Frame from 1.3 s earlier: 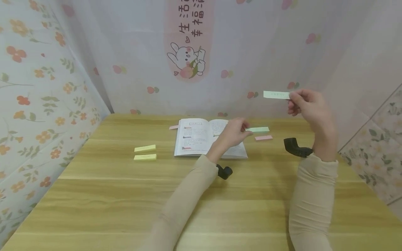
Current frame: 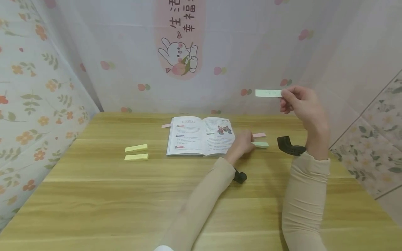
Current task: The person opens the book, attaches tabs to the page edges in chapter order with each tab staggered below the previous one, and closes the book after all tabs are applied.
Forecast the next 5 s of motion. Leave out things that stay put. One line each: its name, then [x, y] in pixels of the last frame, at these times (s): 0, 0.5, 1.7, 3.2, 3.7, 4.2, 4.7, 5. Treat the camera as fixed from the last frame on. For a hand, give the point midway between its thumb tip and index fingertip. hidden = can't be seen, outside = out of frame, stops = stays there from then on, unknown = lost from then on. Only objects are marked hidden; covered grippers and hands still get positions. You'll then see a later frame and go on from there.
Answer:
light green sticky tab: [268, 93] [272, 92] [269, 92] [250, 104] [241, 114] [238, 123] [238, 128] [238, 129]
left hand: [256, 144] [255, 144] [253, 136] [226, 132] [223, 135] stops
right hand: [285, 94] [289, 94] [285, 95] [263, 105] [253, 115] [249, 123] [249, 127] [248, 129]

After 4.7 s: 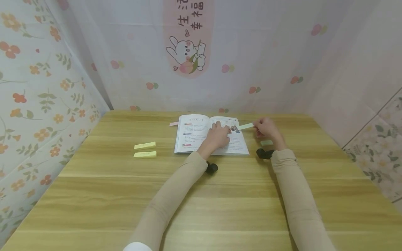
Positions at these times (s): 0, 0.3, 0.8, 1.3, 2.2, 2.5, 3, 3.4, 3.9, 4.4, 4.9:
left hand: [230, 134] [231, 134] [231, 135] [236, 136] stops
right hand: [257, 126] [256, 127] [255, 128] [255, 129] [255, 129] [256, 125] [245, 126] stops

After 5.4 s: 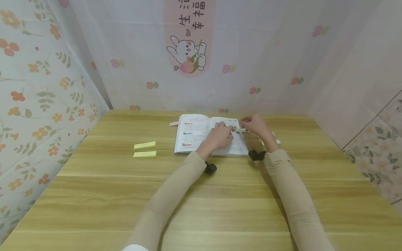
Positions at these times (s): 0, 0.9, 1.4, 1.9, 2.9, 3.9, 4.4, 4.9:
left hand: [236, 132] [230, 131] [221, 132] [215, 136] [201, 145] stops
right hand: [243, 122] [243, 124] [240, 126] [240, 132] [240, 148] [238, 149] [238, 152] [237, 155]

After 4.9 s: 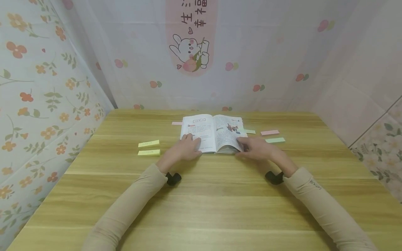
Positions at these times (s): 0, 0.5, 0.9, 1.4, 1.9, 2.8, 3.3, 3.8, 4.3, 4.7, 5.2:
light green sticky tab: [249, 132] [247, 133] [242, 132] [247, 127] [251, 120] [241, 102] [232, 97] [224, 96] [217, 95] [209, 100] [199, 97]
right hand: [241, 153] [236, 150] [237, 141] [238, 141] [238, 137] [242, 126] [236, 127] [230, 127] [224, 123] [216, 123] [213, 125]

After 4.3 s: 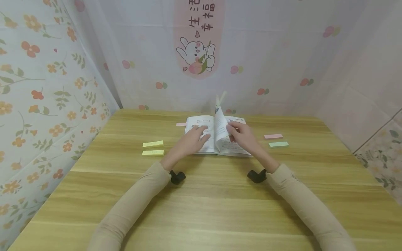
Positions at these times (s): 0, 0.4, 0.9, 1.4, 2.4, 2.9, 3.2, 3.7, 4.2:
light green sticky tab: [222, 98] [214, 102] [205, 99] [203, 101] [188, 110] [185, 114] [183, 120] [182, 127] [179, 130]
left hand: [211, 131] [215, 124] [213, 120] [206, 124] [197, 125] [194, 127] [195, 132] [195, 136] [194, 140]
right hand: [229, 125] [221, 125] [217, 127] [213, 131] [214, 136] stops

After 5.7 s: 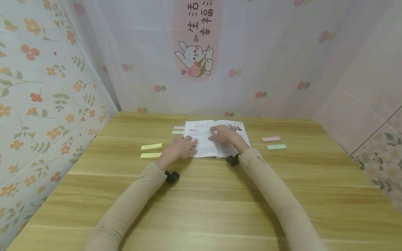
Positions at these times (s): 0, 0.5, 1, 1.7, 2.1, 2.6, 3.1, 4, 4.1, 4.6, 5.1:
right hand: [212, 133] [213, 126] [213, 126] [212, 134] [212, 134] [211, 137] [212, 142] [217, 152] [217, 152] [220, 154] [217, 150]

